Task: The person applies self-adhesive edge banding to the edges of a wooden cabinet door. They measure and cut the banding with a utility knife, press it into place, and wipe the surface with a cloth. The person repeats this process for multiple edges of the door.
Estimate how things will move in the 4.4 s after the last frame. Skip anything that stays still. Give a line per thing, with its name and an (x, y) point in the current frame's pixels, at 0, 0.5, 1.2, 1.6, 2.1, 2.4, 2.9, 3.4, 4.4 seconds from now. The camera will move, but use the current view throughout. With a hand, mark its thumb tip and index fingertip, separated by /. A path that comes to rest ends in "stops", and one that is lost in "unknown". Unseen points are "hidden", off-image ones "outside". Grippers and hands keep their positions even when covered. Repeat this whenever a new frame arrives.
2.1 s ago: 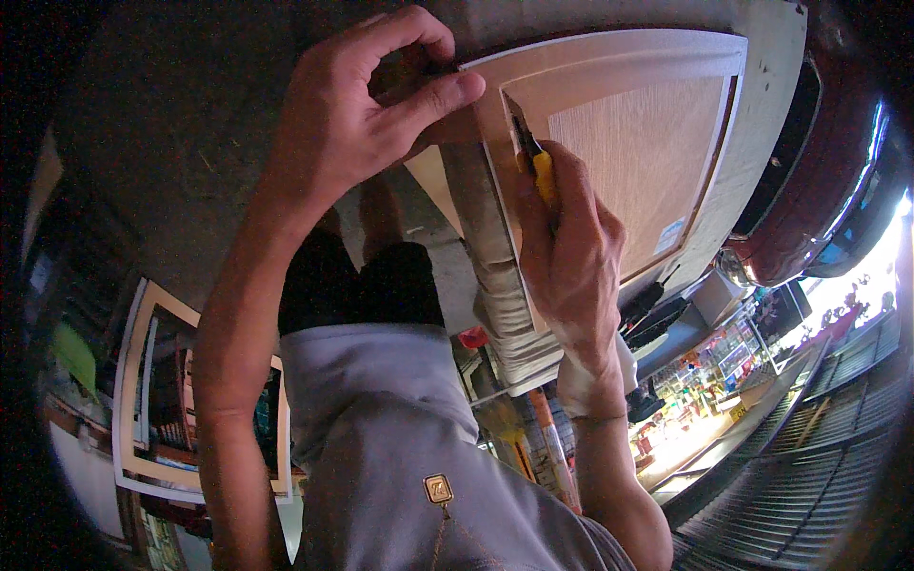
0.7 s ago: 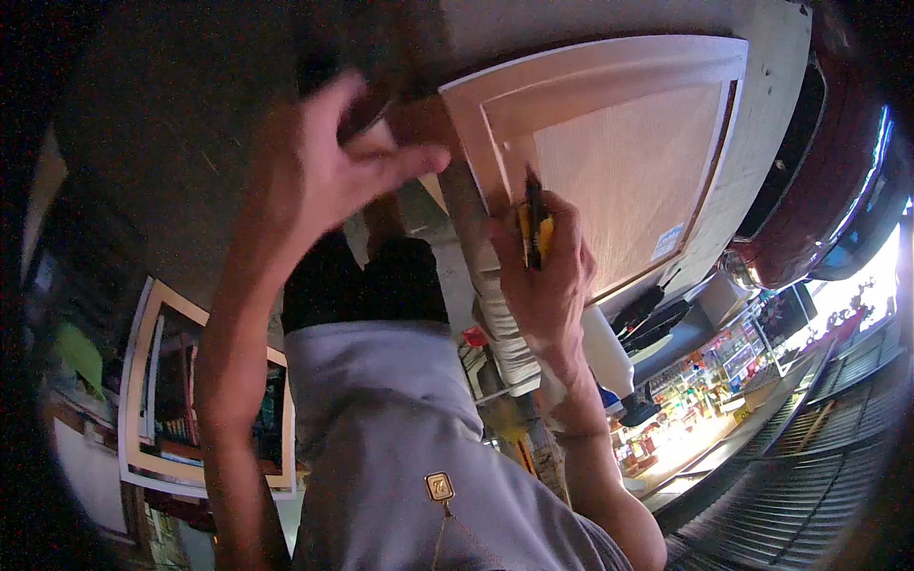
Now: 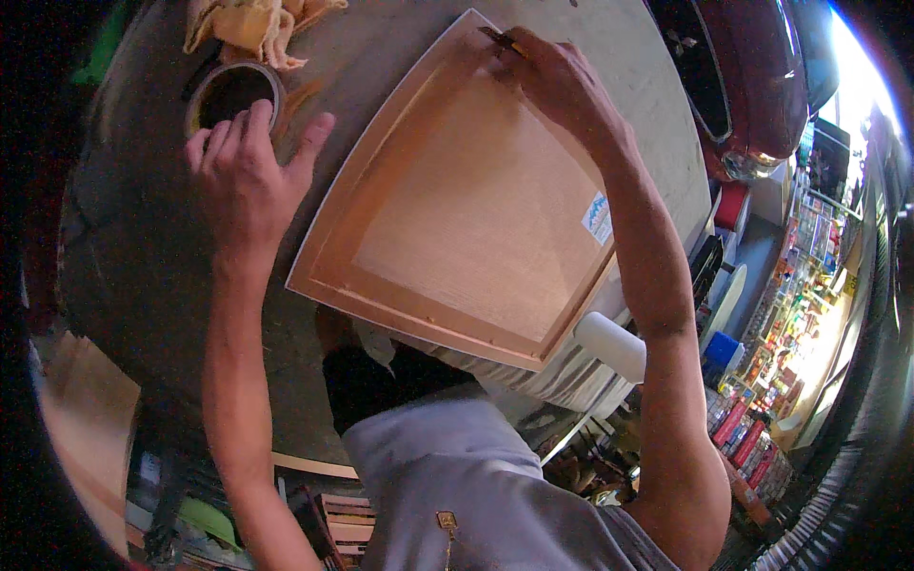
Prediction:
yellow utility knife: (507, 44) (504, 40) (544, 57) (636, 128) (641, 152) stops
brown tape roll: (236, 103) (233, 106) (232, 109) (531, 241) stops
peach cloth: (257, 21) (257, 21) (257, 21) (257, 21) (257, 21) (270, 21) (228, 63) (230, 36) (190, 101)
left hand: (323, 122)/(269, 107) (346, 147)/(267, 101) (306, 141)/(241, 125) (533, 289)/(541, 278) (416, 90)/(395, 79) (303, 9)/outside (213, 32)/outside (225, 36)/(220, 32) (233, 33)/(253, 26)
right hand: (503, 57)/(504, 48) (492, 51)/(499, 49) (529, 68)/(522, 55) (633, 145)/(637, 109) (485, 70)/(485, 42) (517, 90)/(514, 62) (283, 59)/(298, 55) (266, 62)/(260, 76) (215, 141)/(232, 125)

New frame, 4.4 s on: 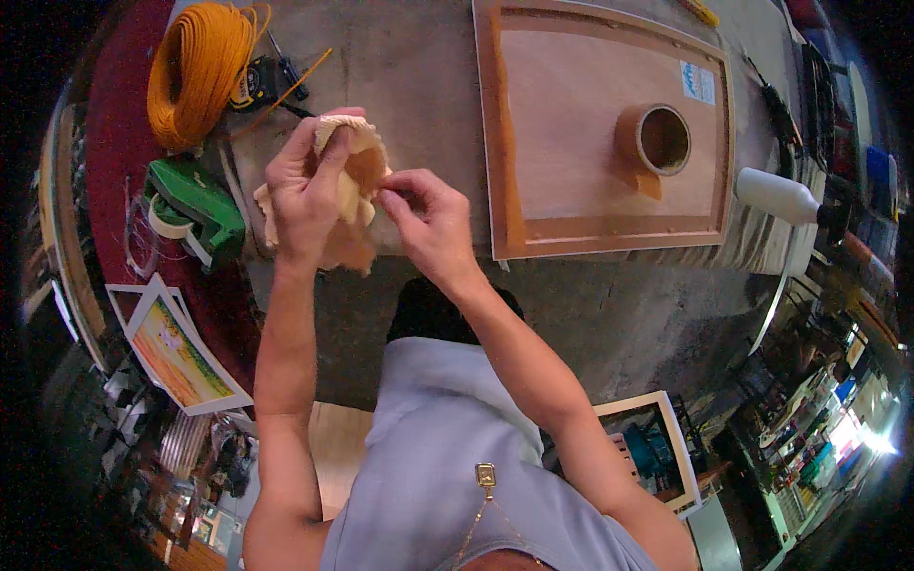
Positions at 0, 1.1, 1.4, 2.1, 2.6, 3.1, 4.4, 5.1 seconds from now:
peach cloth: (336, 186) (341, 170) (354, 166) (360, 162) (386, 140) (377, 134) (372, 157) (379, 157)
left hand: (343, 133)/(350, 119) (482, 142)/(492, 132) (497, 147)/(506, 139) (486, 90)/(482, 84) (459, 13)/(452, 3) (470, 13)/outside (497, 164)/(488, 159) (496, 168)/(495, 165)
right hand: (381, 197)/(385, 180) (573, 204)/(584, 195) (565, 200)/(576, 198) (554, 191)/(569, 188) (550, 194)/(565, 190) (549, 189)/(565, 189) (551, 183)/(569, 183) (554, 180)/(571, 177)

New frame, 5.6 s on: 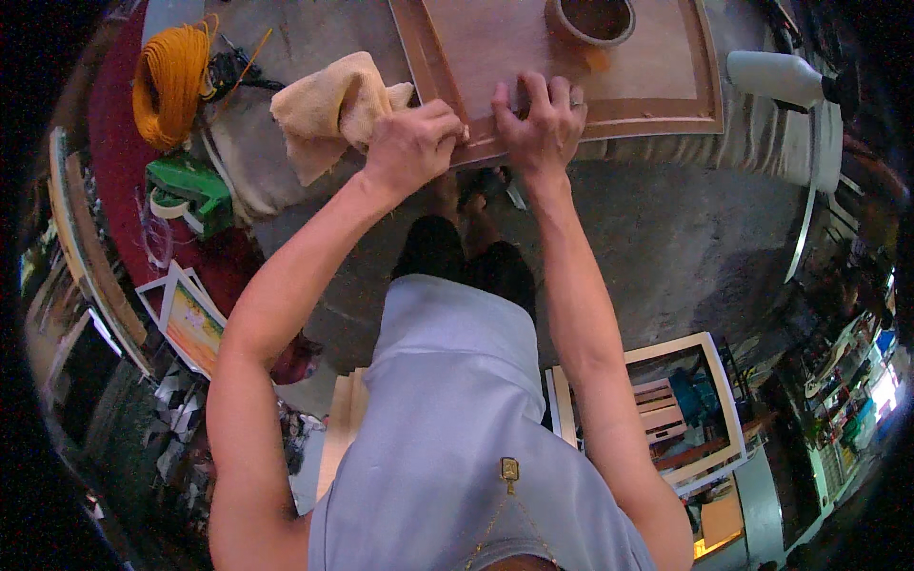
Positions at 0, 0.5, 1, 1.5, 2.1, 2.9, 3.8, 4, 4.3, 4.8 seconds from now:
wooden framed panel: (557, 40) (557, 40) (557, 40) (557, 40) (557, 40) (557, 40) (555, 24) (548, 23) (548, 27) (568, 43)
brown tape roll: (590, 19) (590, 19) (590, 19) (590, 19) (583, 16) (758, 10) stops
peach cloth: (331, 111) (354, 65) (353, 79) (345, 125) (255, 95) (246, 114) stops
left hand: (451, 126)/(453, 123) outside outside (475, 156)/(481, 149) (265, 110)/(234, 109) (482, 170)/(449, 118) (532, 183)/(474, 109) (530, 188)/(480, 112) (521, 164)/(476, 110) outside
right hand: (503, 88)/(522, 82) (502, 91)/(521, 85) (503, 98)/(521, 90) (507, 103)/(524, 97) (590, 59)/(585, 40) outside outside outside outside outside

